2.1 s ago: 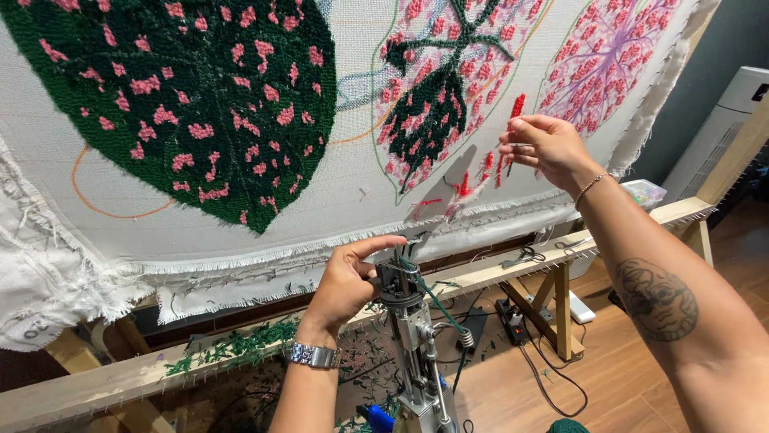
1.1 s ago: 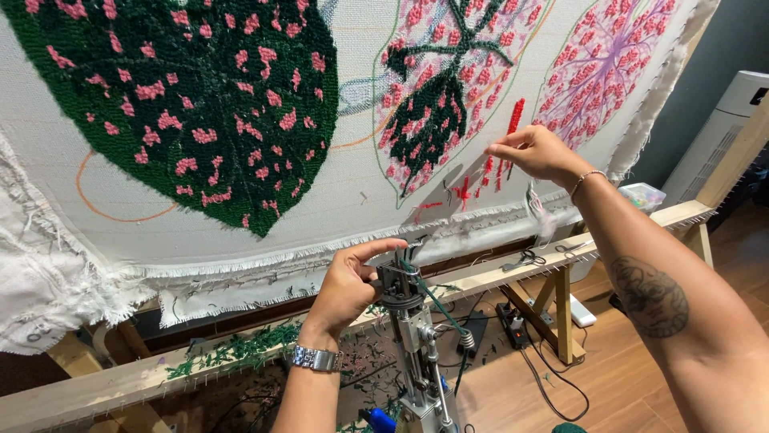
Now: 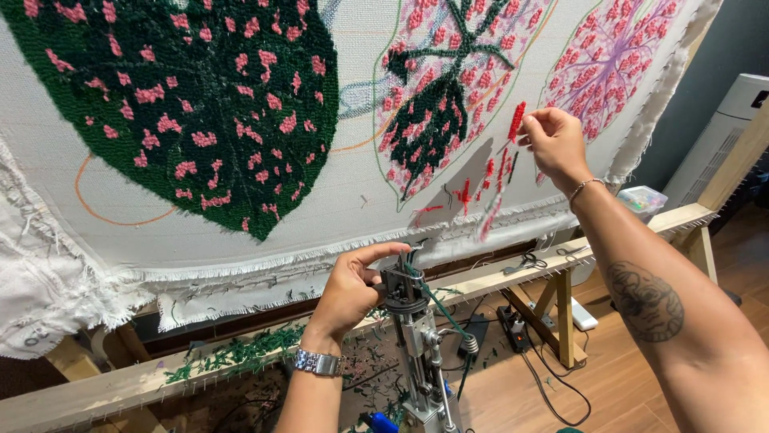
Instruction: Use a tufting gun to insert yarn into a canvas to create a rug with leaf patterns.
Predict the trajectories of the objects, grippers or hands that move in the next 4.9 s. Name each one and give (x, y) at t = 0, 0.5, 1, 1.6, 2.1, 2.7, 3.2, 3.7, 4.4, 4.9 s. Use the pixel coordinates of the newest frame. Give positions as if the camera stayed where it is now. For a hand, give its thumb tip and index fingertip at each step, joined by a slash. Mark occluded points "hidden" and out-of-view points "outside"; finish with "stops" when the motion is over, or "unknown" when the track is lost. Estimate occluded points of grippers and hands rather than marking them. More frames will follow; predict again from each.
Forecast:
tufting gun: (422, 366) (423, 366) (425, 365) (430, 365) (459, 330) (466, 266) (512, 217) (502, 197) (547, 173) (602, 154)
dark green yarn strand: (446, 313) (446, 313) (446, 313) (446, 313) (445, 249) (406, 289) (434, 290) (461, 276) (466, 256) (435, 255)
left hand: (376, 298)/(407, 250) (379, 296)/(409, 251) (383, 294)/(407, 250) (390, 285)/(406, 247) (370, 258)/(361, 223) (348, 243)/(331, 232) (382, 234)/(391, 225) (416, 247)/(410, 236) (426, 270)/(427, 279) (404, 295)/(403, 301)
right hand: (524, 118)/(520, 122) (521, 119)/(517, 121) (501, 148)/(500, 147) (516, 133)/(510, 144) (490, 284)/(472, 270) (517, 341)/(480, 326) (561, 258)/(548, 257) (561, 236)/(550, 234) (611, 216)/(586, 215) (659, 205)/(625, 205)

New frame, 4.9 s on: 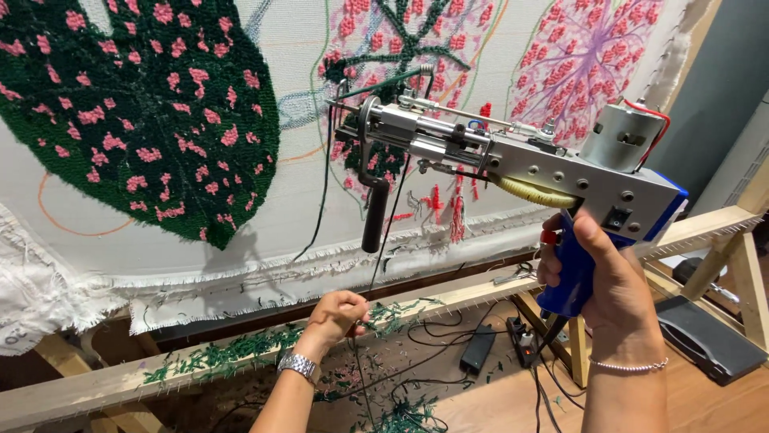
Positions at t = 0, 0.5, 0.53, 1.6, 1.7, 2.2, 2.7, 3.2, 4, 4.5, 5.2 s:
tufting gun: (529, 164) (599, 160) (603, 159) (644, 165) (644, 165) (645, 165) (626, 170) (525, 200) (517, 206) (514, 195) (524, 169)
dark green yarn strand: (376, 267) (365, 254) (365, 253) (347, 253) (347, 253) (347, 256) (444, 265) (395, 346) (408, 291) (408, 260) (398, 252)
left hand: (368, 304)/(368, 310) (319, 313)/(317, 317) (316, 314)/(315, 318) (275, 325)/(270, 328) (274, 325)/(268, 329) (270, 326)/(265, 332) (311, 299)/(310, 294) (388, 248)/(405, 254) (394, 226)/(396, 262) (393, 218)/(397, 252) (385, 180)/(390, 223)
right hand: (585, 222)/(561, 219) (656, 228)/(632, 220) (660, 228)/(635, 222) (703, 234)/(668, 228) (702, 235)/(666, 229) (707, 237)/(663, 234) (694, 239)/(654, 232) (580, 244)/(566, 238) (557, 266)/(550, 272) (579, 271)/(551, 249) (586, 258)/(569, 264)

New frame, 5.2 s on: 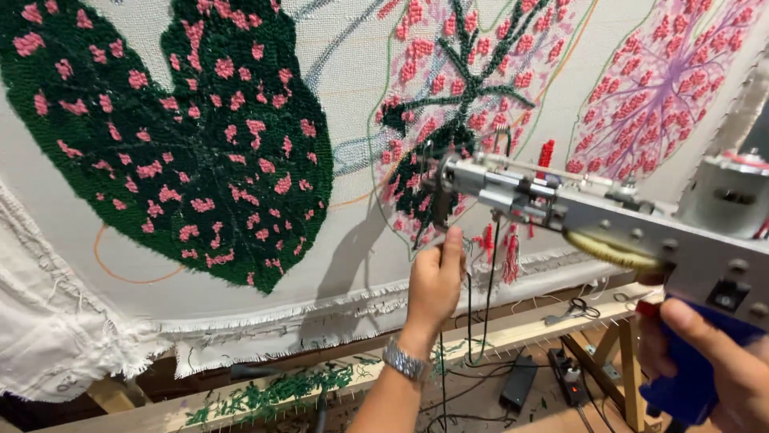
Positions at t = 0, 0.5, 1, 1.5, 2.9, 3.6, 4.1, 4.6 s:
tufting gun: (601, 223) (587, 201) (582, 193) (531, 178) (511, 162) (513, 158) (514, 154) (567, 191)
dark green yarn strand: (470, 307) (454, 302) (469, 293) (442, 274) (407, 288) (404, 286) (404, 285) (418, 299)
left hand: (455, 232)/(456, 273) (441, 217)/(438, 266) (437, 213)/(434, 262) (421, 200)/(426, 244) (409, 181)/(408, 224) (407, 175)/(406, 220) (409, 171)/(406, 216) (438, 203)/(435, 233)
right hand: (671, 317)/(646, 318) (653, 280)/(642, 275) (643, 276)/(638, 272) (566, 260)/(570, 251) (533, 243)/(532, 248) (533, 237)/(528, 238) (533, 233)/(533, 235) (614, 282)/(585, 265)

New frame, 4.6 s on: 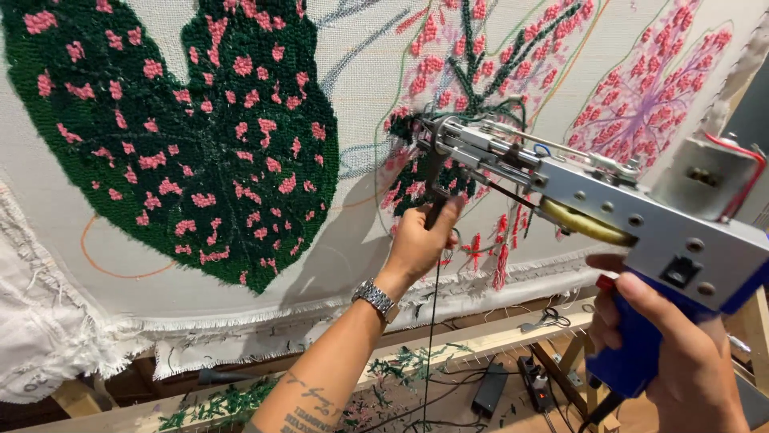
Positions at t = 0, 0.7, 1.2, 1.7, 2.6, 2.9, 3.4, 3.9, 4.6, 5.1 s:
tufting gun: (583, 196) (606, 202) (594, 197) (592, 196) (597, 194) (597, 192) (589, 190) (544, 178) (502, 191) (509, 187)
dark green yarn strand: (435, 295) (503, 295) (475, 296) (470, 295) (466, 297) (465, 298) (462, 303) (448, 296) (434, 291) (439, 290)
left hand: (456, 203)/(449, 232) (491, 231)/(490, 227) (489, 230)/(499, 224) (491, 242)/(495, 249) (498, 227)/(499, 228) (499, 224)/(499, 230) (493, 222)/(493, 226) (480, 205)/(477, 212) (459, 196)/(455, 212) (452, 199)/(454, 201)
right hand: (628, 281)/(596, 265) (662, 286)/(622, 270) (659, 275)/(632, 262) (655, 272)/(621, 260) (658, 275)/(614, 267) (659, 275)/(615, 267) (648, 271)/(610, 269) (588, 257)/(570, 253) (524, 267)/(528, 260) (538, 263)/(532, 258)

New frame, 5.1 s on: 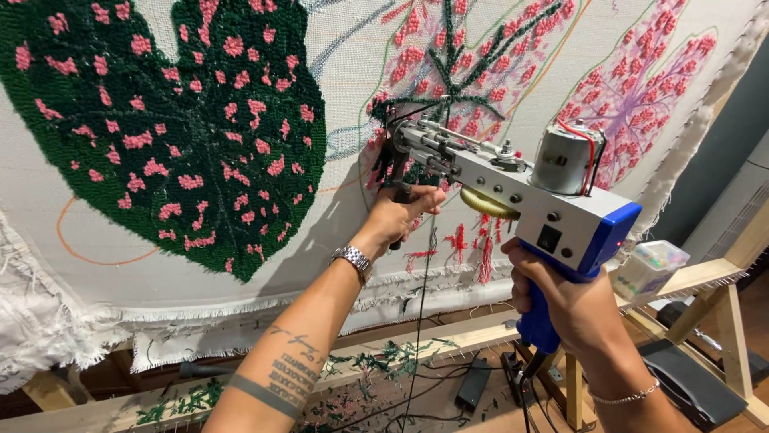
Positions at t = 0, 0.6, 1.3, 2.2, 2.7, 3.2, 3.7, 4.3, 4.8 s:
tufting gun: (493, 183) (505, 173) (576, 229) (609, 223) (606, 221) (596, 225) (560, 218) (556, 208) (554, 208)
dark green yarn strand: (424, 283) (430, 274) (455, 283) (470, 284) (503, 293) (497, 297) (469, 291) (464, 291) (461, 291)
left hand: (438, 194)/(440, 197) (441, 187)/(446, 188) (482, 228)/(485, 232) (496, 217)/(496, 218) (411, 144)/(401, 123) (400, 129)/(394, 127) (422, 201)/(397, 197) (428, 218)/(408, 210) (454, 234)/(435, 226)
right hand: (518, 256)/(513, 251) (528, 251)/(520, 245) (606, 311)/(576, 288) (636, 319)/(598, 279) (638, 312)/(600, 279) (631, 308)/(595, 282) (597, 301)/(573, 272) (591, 292)/(564, 271) (590, 290)/(566, 271)

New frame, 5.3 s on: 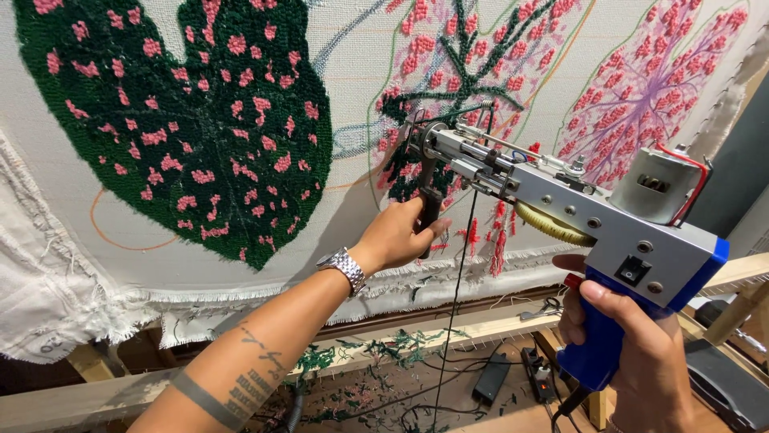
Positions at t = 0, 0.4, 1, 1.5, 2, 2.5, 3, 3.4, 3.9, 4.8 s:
tufting gun: (555, 200) (546, 194) (512, 185) (512, 181) (549, 181) (604, 188) (621, 181) (632, 183) (610, 198) (533, 241)
dark green yarn strand: (457, 289) (456, 289) (444, 278) (443, 275) (454, 282) (483, 284) (508, 288) (509, 287) (501, 293) (419, 321)
left hand: (449, 224)/(436, 218) (445, 220)/(433, 212) (410, 198)/(396, 200) (412, 195)/(395, 196) (443, 192)/(446, 198) (494, 209)/(497, 212) (432, 124)/(404, 112) (399, 116)/(393, 120) (434, 207)/(409, 208) (425, 271)/(436, 273)
right hand: (593, 286)/(572, 264) (582, 282)/(571, 271) (530, 261)/(526, 248) (527, 258)/(521, 252) (585, 270)/(567, 248) (647, 289)/(618, 266) (658, 286)/(624, 256) (671, 293)/(640, 261) (658, 299)/(629, 265) (594, 309)/(561, 278)

